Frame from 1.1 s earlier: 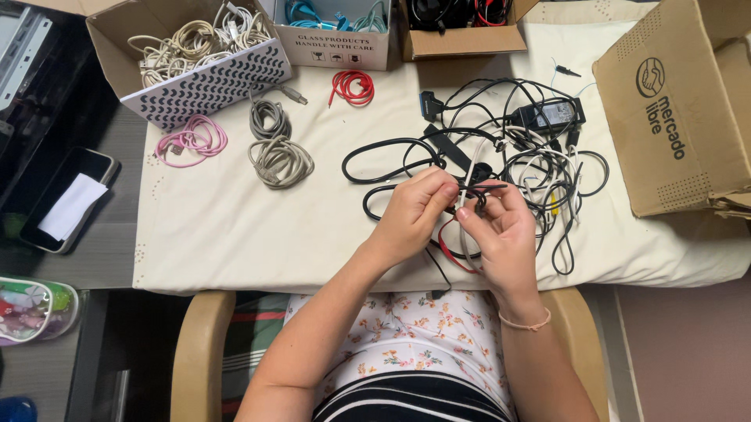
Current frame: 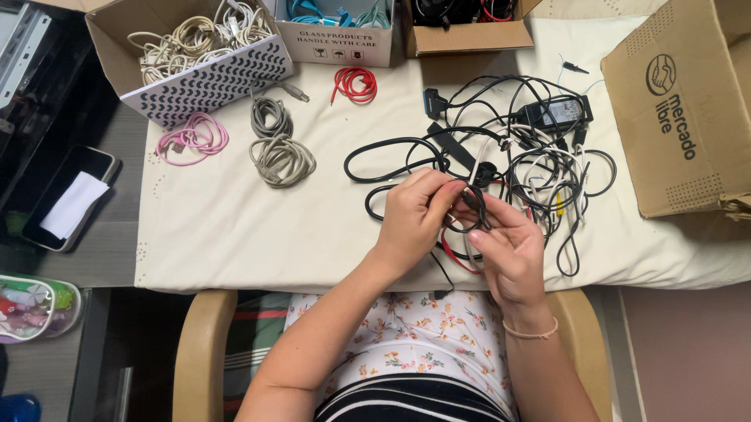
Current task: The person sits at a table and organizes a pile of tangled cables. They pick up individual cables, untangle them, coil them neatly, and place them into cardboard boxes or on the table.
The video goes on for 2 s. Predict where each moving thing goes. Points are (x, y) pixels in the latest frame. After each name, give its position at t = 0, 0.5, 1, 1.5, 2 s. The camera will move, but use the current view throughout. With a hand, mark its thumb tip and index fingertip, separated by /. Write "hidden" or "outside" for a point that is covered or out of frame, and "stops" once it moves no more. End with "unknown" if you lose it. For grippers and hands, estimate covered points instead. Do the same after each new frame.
small coiled black cable: (467, 207) (468, 203) (422, 168) (487, 109) outside
flat white cable: (472, 178) (472, 185) (466, 207) (470, 181) (476, 186)
left hand: (459, 178)/(459, 192) (462, 190)/(456, 197) (414, 144)/(425, 160) (462, 106)/(464, 92) (496, 5)/(500, 8)
right hand: (465, 234)/(472, 197) (460, 219)/(466, 212) (464, 216)/(472, 183) (495, 126)/(498, 118) (519, 4)/outside

